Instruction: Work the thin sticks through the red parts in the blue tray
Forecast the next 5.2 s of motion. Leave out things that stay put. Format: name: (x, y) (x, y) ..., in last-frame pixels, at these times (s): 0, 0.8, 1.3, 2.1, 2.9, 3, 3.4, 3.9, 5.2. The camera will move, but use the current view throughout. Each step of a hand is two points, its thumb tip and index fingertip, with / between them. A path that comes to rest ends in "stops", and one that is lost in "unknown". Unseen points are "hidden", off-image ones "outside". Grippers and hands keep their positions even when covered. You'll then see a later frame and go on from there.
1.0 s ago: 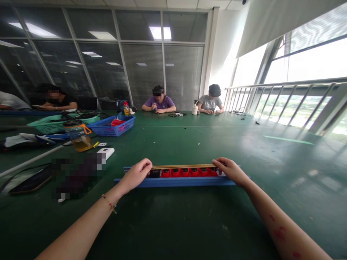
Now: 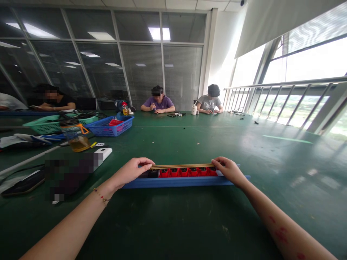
thin wooden stick: (183, 165) (179, 150) (184, 156) stops
thin wooden stick: (183, 166) (183, 166) (183, 166) (183, 166) (189, 151) (190, 154) (183, 157) stops
thin wooden stick: (183, 168) (183, 168) (183, 168) (183, 168) (183, 168) (183, 168) (183, 168) (183, 168) (189, 156)
left hand: (145, 160)/(147, 160) (136, 143)/(139, 142) (148, 150)/(149, 151) (147, 154)/(148, 155) (147, 153)/(147, 154) (149, 152)/(147, 154) (151, 155)/(148, 155) (149, 154)/(148, 155) (149, 153)/(149, 154)
right hand: (205, 156)/(205, 160) (208, 154)/(206, 151) (206, 156)/(206, 160) (205, 160)/(209, 165) (211, 142)/(213, 147) (209, 144)/(211, 149) (201, 154)/(199, 154) (200, 156)/(195, 157) (212, 144)/(214, 149)

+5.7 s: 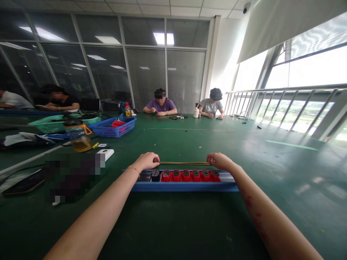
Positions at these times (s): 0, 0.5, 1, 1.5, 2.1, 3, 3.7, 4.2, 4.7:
thin wooden stick: (185, 162) (185, 163) (185, 164) (185, 159) (187, 164) (185, 169) stops
thin wooden stick: (185, 163) (185, 163) (185, 164) (185, 159) (187, 164) (185, 170) stops
thin wooden stick: (185, 164) (185, 164) (185, 164) (185, 159) (187, 165) (185, 171) stops
left hand: (152, 159)/(151, 158) (151, 159)/(151, 158) (151, 158)/(152, 159) (151, 154)/(152, 156) (145, 161)/(152, 159) (141, 166)/(148, 163) (142, 167)/(148, 163) (143, 171)/(149, 162) (142, 161)/(145, 165)
right hand: (203, 157)/(200, 158) (202, 160)/(198, 157) (204, 160)/(200, 160) (204, 156)/(202, 158) (215, 162)/(208, 159) (213, 166)/(206, 163) (214, 167)/(206, 164) stops

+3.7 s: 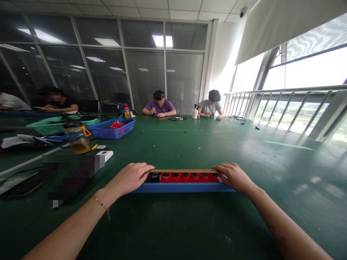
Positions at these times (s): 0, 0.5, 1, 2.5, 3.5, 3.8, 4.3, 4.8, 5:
thin wooden stick: (183, 170) (183, 170) (183, 170) (183, 170) (181, 163) stops
thin wooden stick: (183, 170) (183, 171) (183, 171) (181, 172) (181, 172) (180, 171) (186, 167) (198, 165) (192, 165)
left hand: (141, 168)/(148, 164) (143, 172)/(148, 163) (141, 163)/(144, 166) (141, 164)/(144, 163) (145, 156)/(145, 157) (146, 159)/(145, 160) stops
right hand: (212, 168)/(204, 165) (214, 170)/(204, 165) (213, 169)/(204, 165) (215, 171)/(205, 166) (218, 167)/(213, 168) (216, 167)/(209, 165) (226, 159)/(219, 157) (225, 160)/(220, 160) (218, 159)/(213, 160)

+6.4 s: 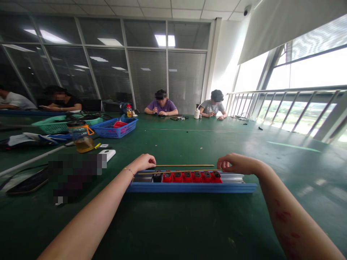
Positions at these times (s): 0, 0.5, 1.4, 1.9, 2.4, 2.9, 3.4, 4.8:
thin wooden stick: (182, 171) (200, 159) (183, 167) (184, 165) (187, 162) (186, 171) (186, 172) (181, 172)
left hand: (148, 161)/(148, 161) (149, 161)/(148, 161) (150, 161)/(148, 161) (145, 159)/(148, 160) (144, 158)/(151, 155) (137, 167)/(149, 160) (137, 169)/(150, 161) (149, 163)/(145, 168)
right hand: (216, 164)/(210, 165) (227, 148)/(223, 149) (205, 162)/(197, 158) (204, 162)/(200, 161) (214, 158)/(207, 153) (218, 168)/(206, 159) (215, 169)/(205, 161) (219, 173)/(209, 161)

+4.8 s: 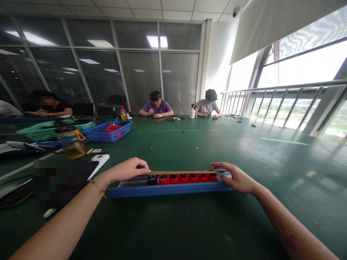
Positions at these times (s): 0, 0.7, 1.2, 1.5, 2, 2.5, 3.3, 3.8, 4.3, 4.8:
thin wooden stick: (182, 171) (179, 158) (179, 164) (180, 165) (180, 165) (180, 165) (179, 166) (182, 166) stops
thin wooden stick: (179, 173) (179, 173) (179, 173) (179, 173) (175, 172) (191, 158) (179, 166) (182, 166) stops
thin wooden stick: (179, 173) (179, 173) (179, 173) (179, 173) (179, 173) (179, 173) (179, 173) (179, 173) (178, 169) (199, 163)
left hand: (142, 166)/(139, 171) (135, 142)/(135, 141) (143, 155)/(142, 156) (146, 161)/(145, 162) stops
right hand: (213, 171)/(203, 160) (210, 165)/(206, 161) (205, 165)/(200, 166) (204, 166)/(201, 167) (202, 165)/(201, 167) (215, 146)/(212, 148) (194, 159)/(192, 160) (210, 165)/(202, 162) (211, 159)/(206, 160) (225, 153)/(221, 155)

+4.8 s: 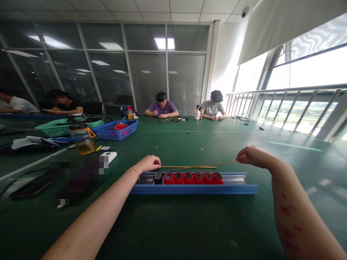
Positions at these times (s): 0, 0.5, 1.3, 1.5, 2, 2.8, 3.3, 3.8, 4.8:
thin wooden stick: (206, 165) (188, 168) (187, 167) (186, 163) (187, 163) (188, 174) stops
left hand: (154, 162)/(152, 162) (155, 164)/(152, 163) (149, 162)/(152, 162) (149, 160)/(151, 160) (152, 158)/(154, 155) (152, 163)/(152, 166) (151, 164)/(151, 166) (152, 163)/(151, 167) (150, 165)/(148, 171)
right hand: (233, 156)/(229, 158) (209, 161)/(207, 162) (208, 164)/(203, 163) (207, 159)/(205, 161) (214, 161)/(211, 162) (208, 164)/(209, 167) stops

